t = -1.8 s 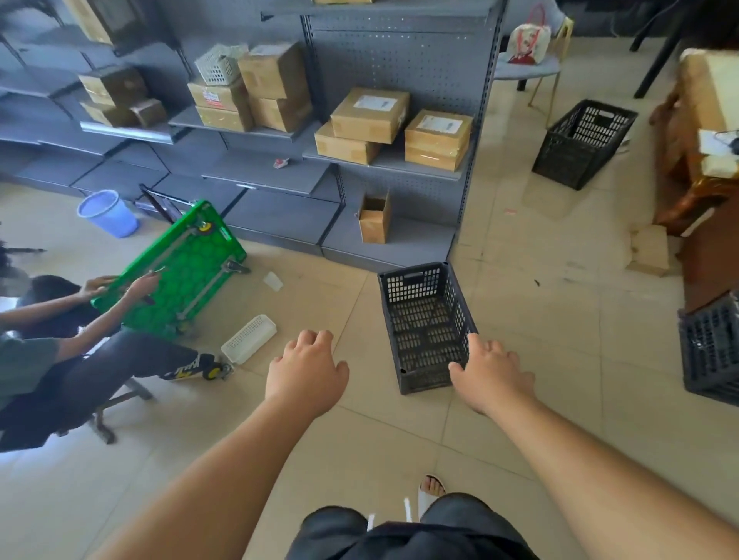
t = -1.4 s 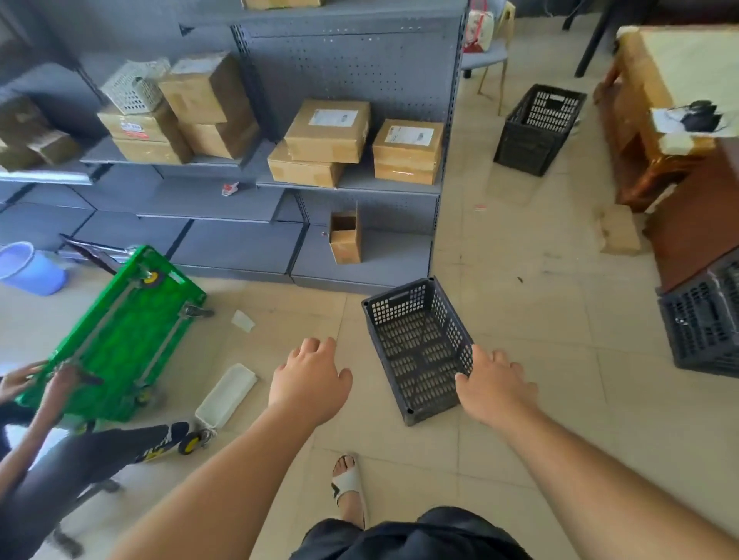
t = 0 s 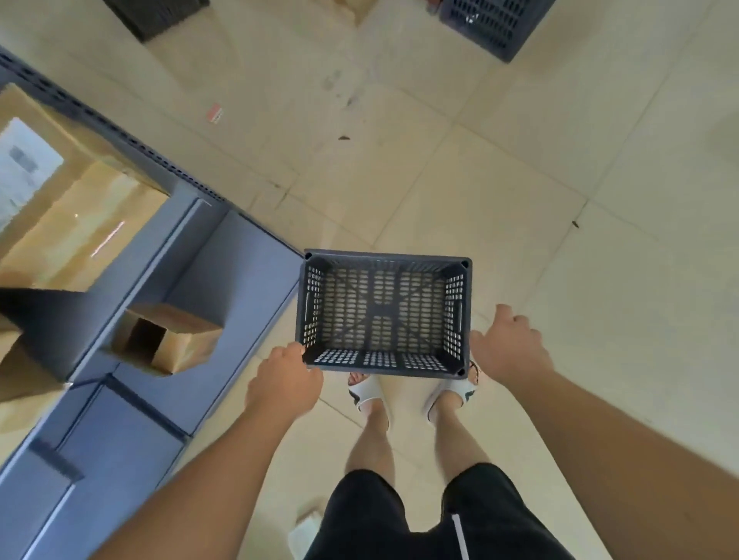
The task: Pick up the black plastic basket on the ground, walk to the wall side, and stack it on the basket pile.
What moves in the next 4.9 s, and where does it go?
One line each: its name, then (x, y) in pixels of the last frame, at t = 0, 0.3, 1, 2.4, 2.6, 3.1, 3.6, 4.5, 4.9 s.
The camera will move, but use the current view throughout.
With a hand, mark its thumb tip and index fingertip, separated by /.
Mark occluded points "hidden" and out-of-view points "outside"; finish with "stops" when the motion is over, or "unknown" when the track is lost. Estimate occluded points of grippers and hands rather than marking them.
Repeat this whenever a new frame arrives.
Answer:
black plastic basket: (385, 313) (385, 313) (382, 308) (517, 350) (621, 362) outside outside outside outside
left hand: (311, 364)/(301, 348) (311, 338)/(301, 326) (310, 311)/(300, 308) (422, 262)/(423, 275) (553, 229)/(548, 252) outside outside outside outside
right hand: (479, 331)/(498, 320) (466, 329)/(487, 327) (455, 317)/(470, 316) (722, 416)/(708, 422) outside outside outside unknown

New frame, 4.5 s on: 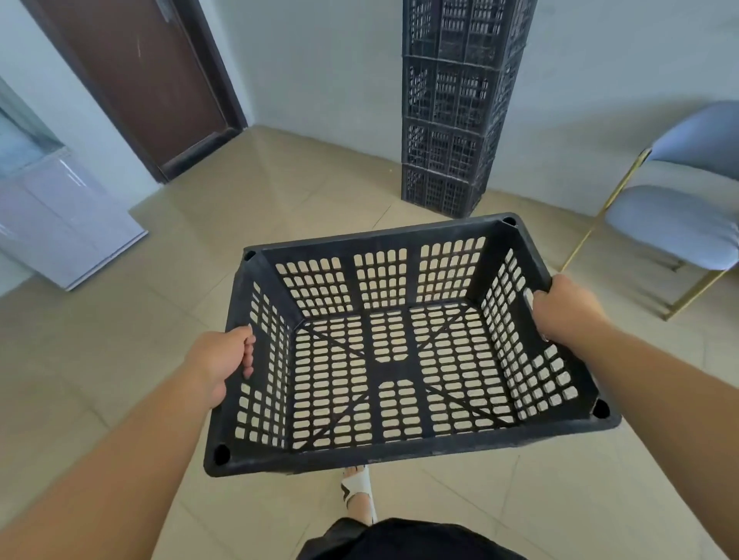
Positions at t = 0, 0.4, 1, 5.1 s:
black plastic basket: (402, 349) (377, 245) (412, 144) hidden
left hand: (251, 329)/(255, 347) (262, 213)/(261, 225) (321, 126)/(323, 133) unknown
right hand: (541, 291)/(546, 293) (500, 219)/(504, 229) (507, 122)/(512, 133) unknown

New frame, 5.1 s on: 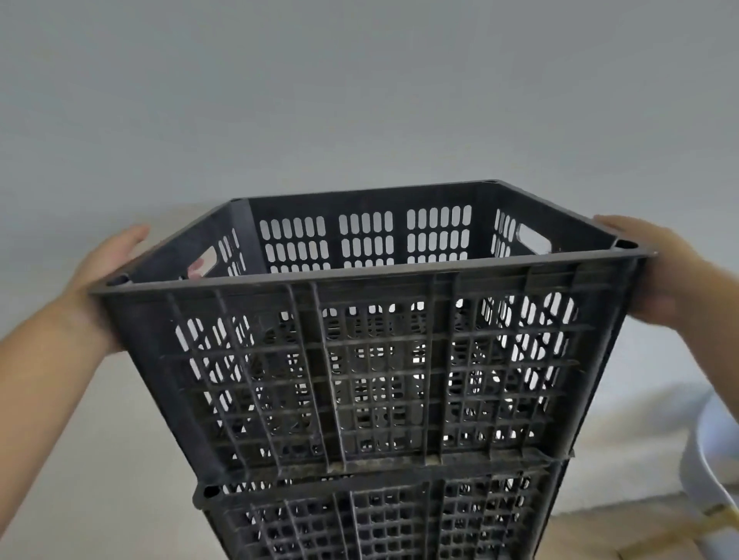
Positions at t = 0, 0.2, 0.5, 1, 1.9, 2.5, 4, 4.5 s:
black plastic basket: hidden (379, 331) (385, 337) (384, 340) (378, 336) (371, 339) (377, 339) (373, 351)

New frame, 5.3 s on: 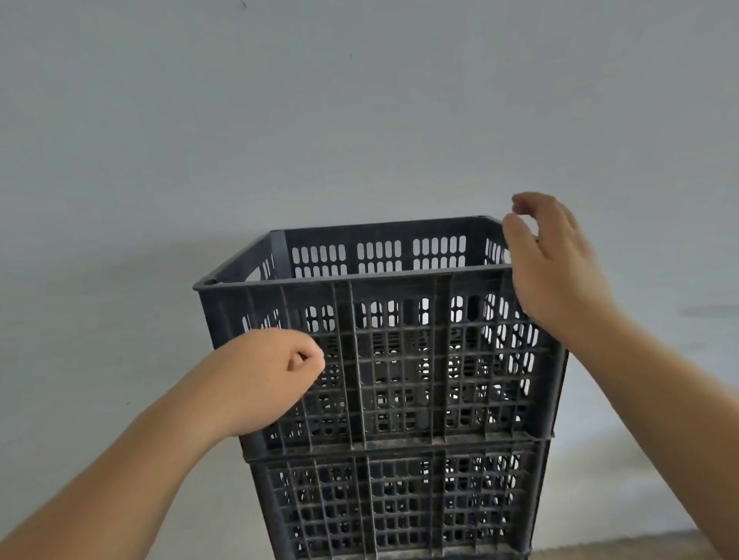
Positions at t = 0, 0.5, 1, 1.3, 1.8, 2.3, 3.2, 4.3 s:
black plastic basket: (387, 338) (396, 332) (398, 331) (403, 333) (402, 325) (384, 315) (387, 309) (391, 315)
left hand: (319, 352)/(321, 372) (386, 228)/(367, 237) (368, 267)/(375, 267) (391, 256)/(383, 265) (336, 230)/(330, 228) (306, 252)/(302, 249) (317, 233)/(316, 226) (382, 249)/(371, 218)
right hand: (517, 213)/(512, 193) (434, 239)/(419, 232) (432, 269)/(418, 267) (427, 268)/(430, 284) (431, 213)/(433, 213) (460, 228)/(461, 231) (426, 214)/(432, 203) (400, 249)/(397, 221)

